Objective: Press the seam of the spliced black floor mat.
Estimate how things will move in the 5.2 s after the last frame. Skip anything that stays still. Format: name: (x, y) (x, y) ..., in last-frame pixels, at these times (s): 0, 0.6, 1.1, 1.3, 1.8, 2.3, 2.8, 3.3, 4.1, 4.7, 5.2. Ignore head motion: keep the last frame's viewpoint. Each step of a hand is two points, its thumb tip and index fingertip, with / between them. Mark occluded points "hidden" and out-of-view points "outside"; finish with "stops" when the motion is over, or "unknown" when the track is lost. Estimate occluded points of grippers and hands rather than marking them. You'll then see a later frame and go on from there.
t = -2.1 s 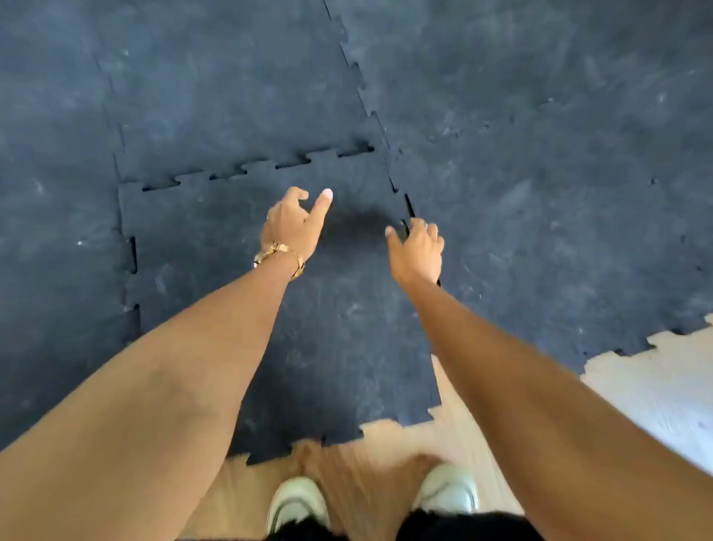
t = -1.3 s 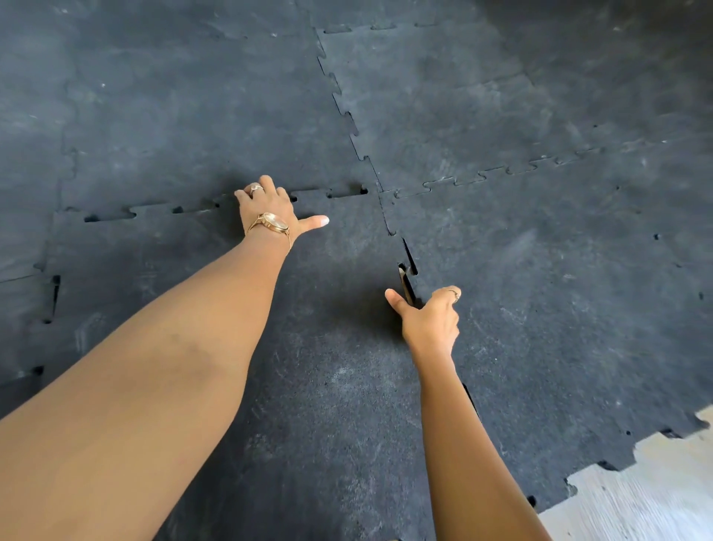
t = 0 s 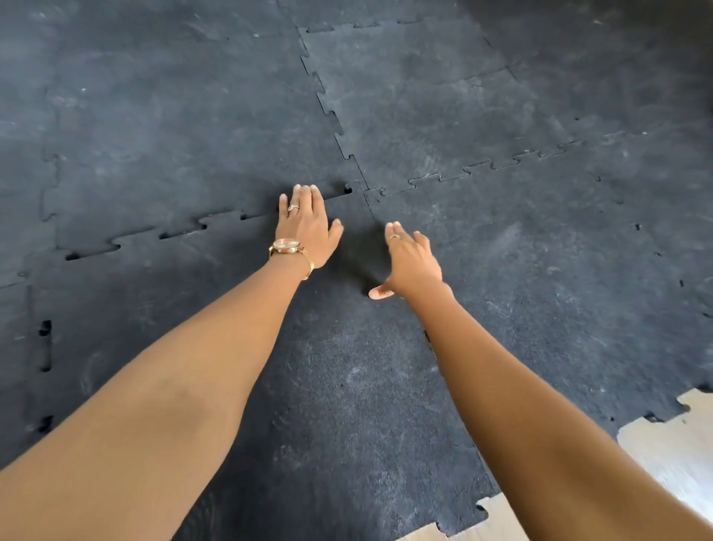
black interlocking floor mat tile: (245, 379) (239, 377) (238, 375) (237, 374) (246, 384) (255, 370) (262, 366) (256, 365) (271, 356) (268, 377) (271, 383)
left hand: (336, 219)/(311, 186) (359, 233)/(328, 202) (356, 235)/(339, 202) (355, 236)/(339, 200) (309, 264)/(326, 206) (310, 272)/(346, 178) (334, 353)/(405, 275) (330, 359)/(411, 278) (389, 360)/(440, 323) (369, 371)/(442, 326) (376, 425)/(469, 407)
right hand: (371, 294)/(398, 221) (374, 299)/(385, 231) (373, 300)/(387, 247) (374, 297)/(385, 249) (362, 280)/(355, 192) (361, 277)/(374, 204) (344, 396)/(430, 341) (353, 397)/(412, 332) (347, 452)/(461, 404) (349, 501)/(472, 468) (345, 513)/(473, 469)

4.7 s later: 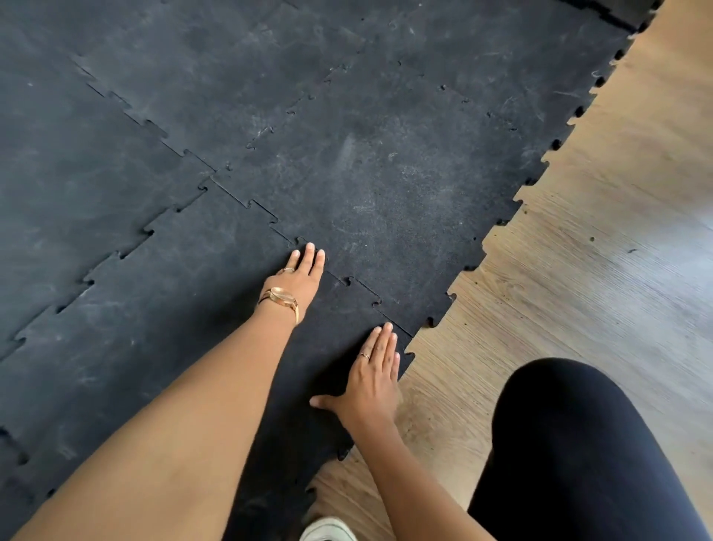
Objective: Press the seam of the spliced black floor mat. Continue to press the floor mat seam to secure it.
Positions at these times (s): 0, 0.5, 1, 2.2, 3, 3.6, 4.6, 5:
black interlocking floor mat tile: (200, 351) (205, 354) (209, 364) (191, 366) (184, 355) (176, 352) (193, 363) (186, 362)
left hand: (286, 307)/(320, 243) (315, 341)/(368, 287) (287, 355)/(304, 252) (202, 302)/(142, 229) (197, 296)/(144, 221) (202, 301)/(142, 223) (149, 353)/(82, 280) (143, 354)/(82, 282)
right hand: (312, 395)/(383, 324) (313, 404)/(384, 324) (328, 366)/(352, 293) (214, 263)/(181, 206) (215, 286)/(157, 216) (203, 277)/(161, 220) (203, 272)/(169, 205) (183, 315)/(110, 263)

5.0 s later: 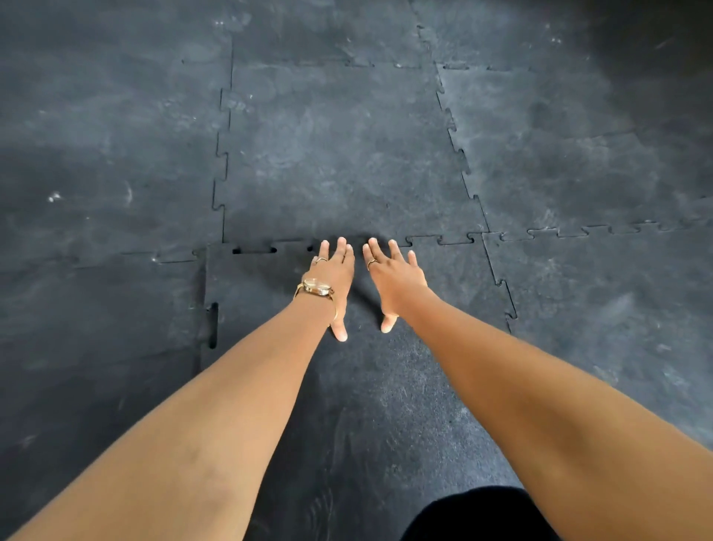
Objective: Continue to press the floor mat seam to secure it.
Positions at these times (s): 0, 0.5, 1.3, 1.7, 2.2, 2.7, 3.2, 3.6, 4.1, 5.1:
black interlocking floor mat tile: (362, 374) (365, 372) (369, 389) (370, 379) (371, 361) (372, 379) (375, 386) (368, 372) (367, 386) (369, 387)
left hand: (341, 339)/(345, 244) (340, 336)/(347, 241) (297, 345)/(239, 254) (275, 348)/(219, 250) (269, 345)/(228, 244) (269, 348)/(227, 248) (274, 368)/(223, 299) (284, 332)/(226, 301) (265, 339)/(227, 300) (251, 390)/(221, 352)
right hand: (387, 332)/(371, 244) (389, 327)/(371, 243) (362, 320)/(336, 245) (287, 338)/(285, 239) (287, 335)/(286, 239) (286, 340)/(284, 240) (283, 342)/(297, 247) (296, 315)/(296, 243) (284, 340)/(297, 249) (274, 365)/(299, 300)

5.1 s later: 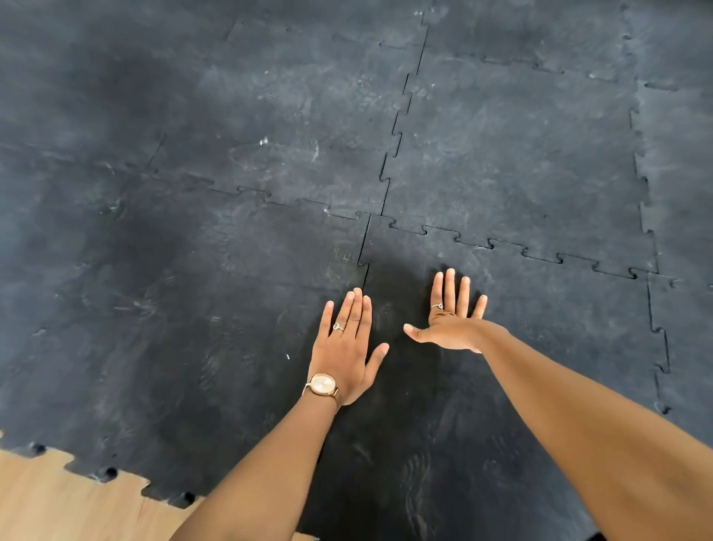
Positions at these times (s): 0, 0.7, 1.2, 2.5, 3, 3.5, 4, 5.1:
black interlocking floor mat tile: (490, 379) (498, 391) (497, 402) (493, 391) (496, 380) (496, 391) (482, 388) (493, 386)
left hand: (380, 342)/(361, 302) (373, 394)/(349, 349) (373, 401)/(350, 356) (402, 305)/(381, 267) (423, 251)/(397, 226) (423, 247)/(393, 215) (519, 281)/(505, 237) (525, 368)/(509, 324)
right hand: (403, 329)/(436, 279) (402, 330)/(430, 302) (406, 330)/(435, 301) (426, 342)/(454, 315) (427, 341)/(455, 314) (427, 349)/(452, 322) (514, 360)/(566, 345) (565, 398)/(598, 362)

